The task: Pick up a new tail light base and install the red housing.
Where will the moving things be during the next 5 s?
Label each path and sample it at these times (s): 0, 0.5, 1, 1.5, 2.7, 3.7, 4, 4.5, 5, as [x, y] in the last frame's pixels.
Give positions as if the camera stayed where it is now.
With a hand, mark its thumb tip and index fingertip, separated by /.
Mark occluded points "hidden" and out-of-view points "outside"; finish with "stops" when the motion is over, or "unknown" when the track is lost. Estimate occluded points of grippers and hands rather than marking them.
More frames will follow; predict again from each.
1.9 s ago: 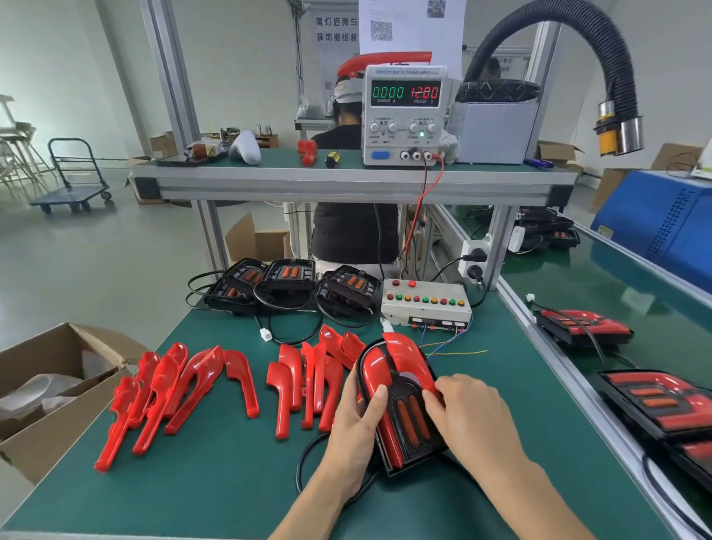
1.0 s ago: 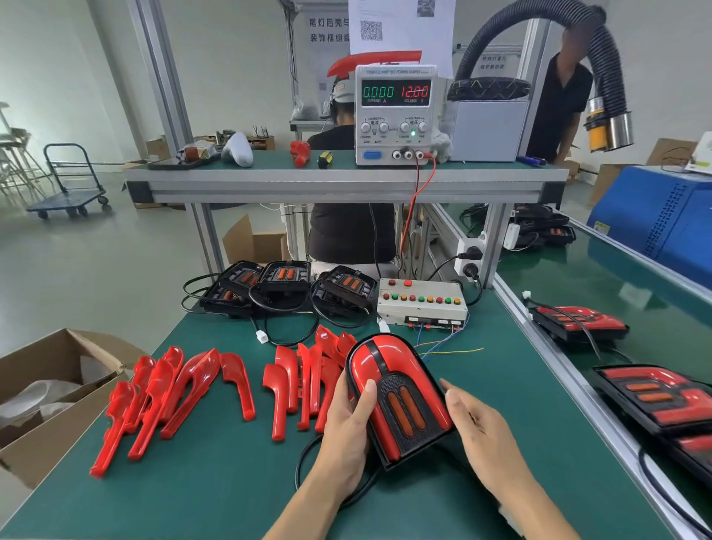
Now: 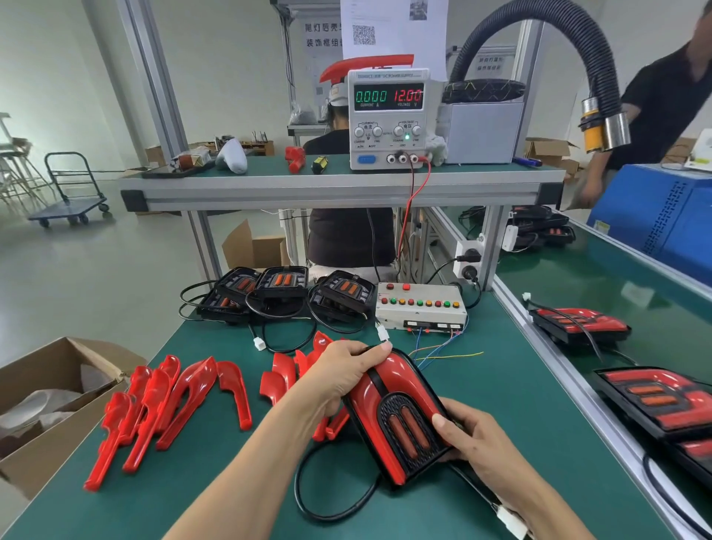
red and black tail light: [398, 418] [401, 415] [402, 415] [398, 417] [479, 396] [515, 391] [511, 401] [526, 377] [526, 377]
black tail light cable with white plug: [328, 518] [329, 518] [331, 519] [329, 520] [436, 445] [387, 448] [390, 444] [462, 447] [487, 434]
left hand: [393, 345]/[384, 364] [392, 343]/[376, 367] [390, 340]/[370, 369] [397, 367]/[386, 362] [418, 425]/[420, 418] [379, 464]/[382, 460] [394, 453]/[389, 445] [471, 492]/[459, 473] [449, 403]/[443, 415]
right hand: [431, 417]/[415, 402] [430, 413]/[413, 399] [431, 413]/[414, 399] [431, 417]/[415, 405] [518, 424]/[502, 410] [546, 416]/[537, 418] [542, 419]/[532, 423] [485, 385]/[472, 403] [480, 382]/[468, 371]

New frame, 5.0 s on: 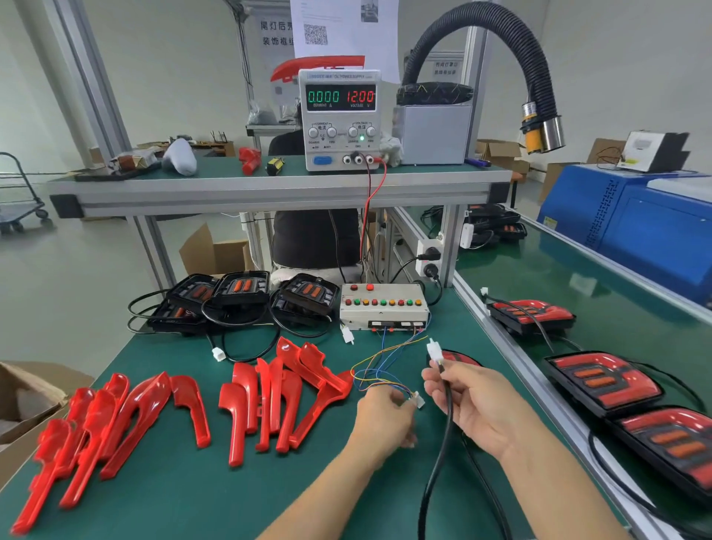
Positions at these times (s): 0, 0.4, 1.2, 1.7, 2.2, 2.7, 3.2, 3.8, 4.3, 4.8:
red and black tail light: [465, 361] [465, 361] [465, 361] [465, 361] [465, 361] [465, 361] [465, 361] [471, 374] [456, 356] [470, 336]
black tail light cable with white plug: [447, 429] [457, 466] [456, 479] [444, 512] [499, 480] [500, 478] [493, 476] [409, 440] [394, 437] [375, 427]
white test connector with colored wires: [416, 400] [412, 371] [394, 370] [392, 385] [391, 392] [398, 403] [395, 389] [393, 375] [391, 395] [373, 392]
left hand: [412, 401]/[407, 413] [405, 373]/[408, 383] [381, 354]/[394, 376] [399, 374]/[394, 386] [396, 385]/[381, 392] [395, 392]/[383, 402] [397, 379]/[394, 403] [404, 364]/[389, 378] [392, 352]/[373, 377] [360, 315]/[359, 304]
right hand: [440, 378]/[428, 369] [437, 369]/[428, 383] [408, 381]/[402, 395] [398, 394]/[402, 405] [394, 393]/[402, 411] [396, 405]/[399, 430] [393, 401]/[391, 422] [507, 380]/[511, 409] [469, 384]/[467, 394] [481, 383]/[487, 379]

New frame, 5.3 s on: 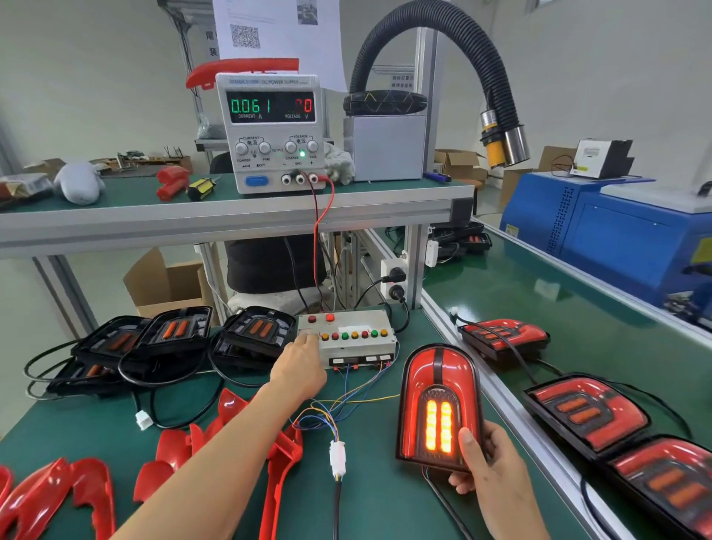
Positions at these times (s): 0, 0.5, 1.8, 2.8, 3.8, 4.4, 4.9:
left hand: [313, 362]/[312, 340] [310, 362]/[313, 339] [313, 362]/[321, 335] [352, 356]/[369, 324] [354, 357]/[373, 326] [353, 359]/[373, 327] [351, 349]/[360, 331]

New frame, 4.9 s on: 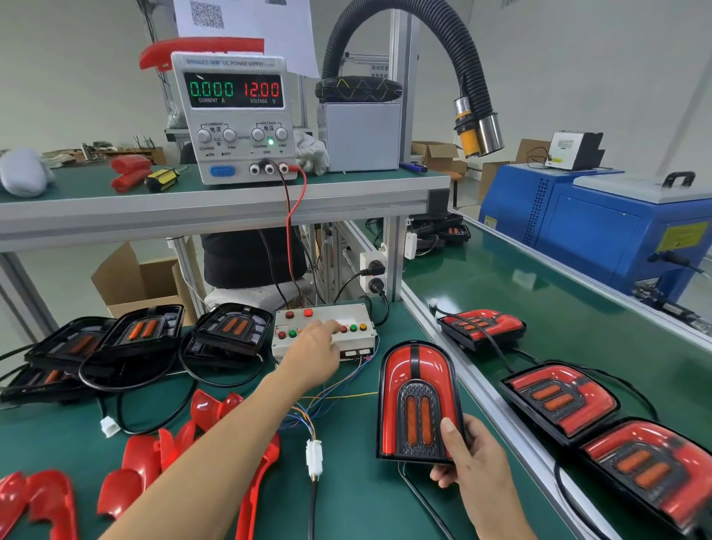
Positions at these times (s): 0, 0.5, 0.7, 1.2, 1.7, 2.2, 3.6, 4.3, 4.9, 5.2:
red and black tail light: [418, 402] [412, 413] [409, 414] [405, 418] [409, 416] [409, 416] [418, 413] stops
black tail light cable with white plug: [313, 503] [313, 503] [313, 503] [331, 506] [332, 507] [342, 509] [316, 506] stops
white test connector with colored wires: [314, 450] [314, 450] [313, 455] [325, 424] [327, 420] [327, 420] [314, 452] stops
left hand: [330, 344]/[339, 326] [312, 432]/[323, 430] [317, 430]/[312, 436] [321, 396]/[318, 409] [329, 402]/[315, 419] [332, 404]/[316, 423] [322, 358]/[325, 365] [341, 356]/[353, 323] stops
right hand: [439, 426]/[436, 421] [438, 419]/[437, 412] [438, 416]/[430, 413] [415, 431]/[433, 422] [307, 428]/[313, 453] [316, 422]/[315, 455] [447, 412]/[428, 438] [453, 426]/[435, 422] stops

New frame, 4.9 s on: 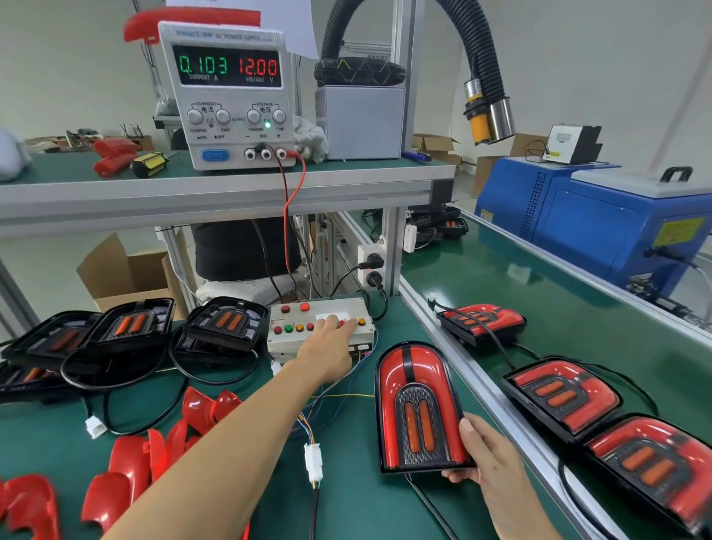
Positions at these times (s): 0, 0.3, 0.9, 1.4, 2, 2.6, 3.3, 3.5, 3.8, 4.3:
red and black tail light: [421, 407] [419, 407] [419, 410] [422, 413] [422, 413] [422, 413] [422, 413] [422, 413] [426, 416] [437, 397]
black tail light cable with white plug: [314, 509] [314, 509] [314, 517] [325, 517] [324, 539] [351, 527] [437, 517] [438, 513] [426, 512] [394, 480]
white test connector with colored wires: [313, 453] [313, 453] [312, 454] [323, 441] [319, 435] [337, 440] [327, 454] [351, 467] [359, 463] [359, 463]
left hand: [336, 352]/[351, 316] [337, 351]/[353, 316] [322, 430]/[320, 435] [334, 420]/[318, 430] [322, 425]/[319, 435] [343, 426]/[336, 441] [335, 436]/[321, 445] [353, 456]/[337, 446] outside/[402, 538] [362, 520]/[390, 504]
right hand: [457, 425]/[436, 421] [458, 424]/[437, 420] [456, 406]/[431, 432] [346, 453]/[354, 442] [311, 435]/[315, 471] [327, 438]/[327, 470] [462, 405]/[458, 438] [486, 406]/[488, 439] [454, 394]/[479, 423] [466, 407]/[462, 402]

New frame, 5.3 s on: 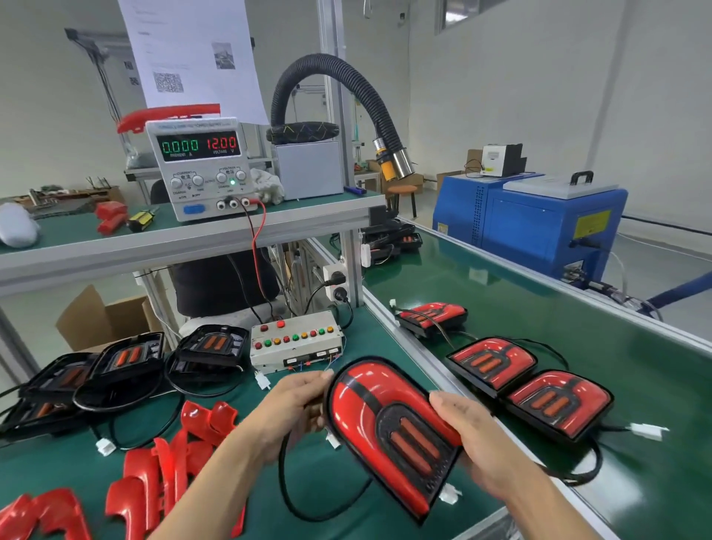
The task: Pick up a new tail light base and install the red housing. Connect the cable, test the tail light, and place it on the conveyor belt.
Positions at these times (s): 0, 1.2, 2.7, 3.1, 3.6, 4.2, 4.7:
red and black tail light: [393, 434] [686, 493] hidden hidden hidden hidden hidden
black tail light cable with white plug: [298, 510] [590, 476] hidden hidden hidden hidden hidden
black tail light base with orange strips: [211, 345] [211, 345] [211, 345] [211, 345] [218, 343] [235, 345] [321, 404]
left hand: [341, 372]/[343, 393] [381, 445]/[415, 465] [204, 464]/[223, 462] [149, 389]/[154, 400] [194, 345]/[193, 359] [200, 385]/[213, 381] [289, 450]/[289, 440]
right hand: [423, 386]/[404, 414] outside [326, 431]/[323, 442] [328, 406]/[333, 428] [332, 409]/[332, 428] [334, 407]/[330, 414] [347, 396]/[327, 399]

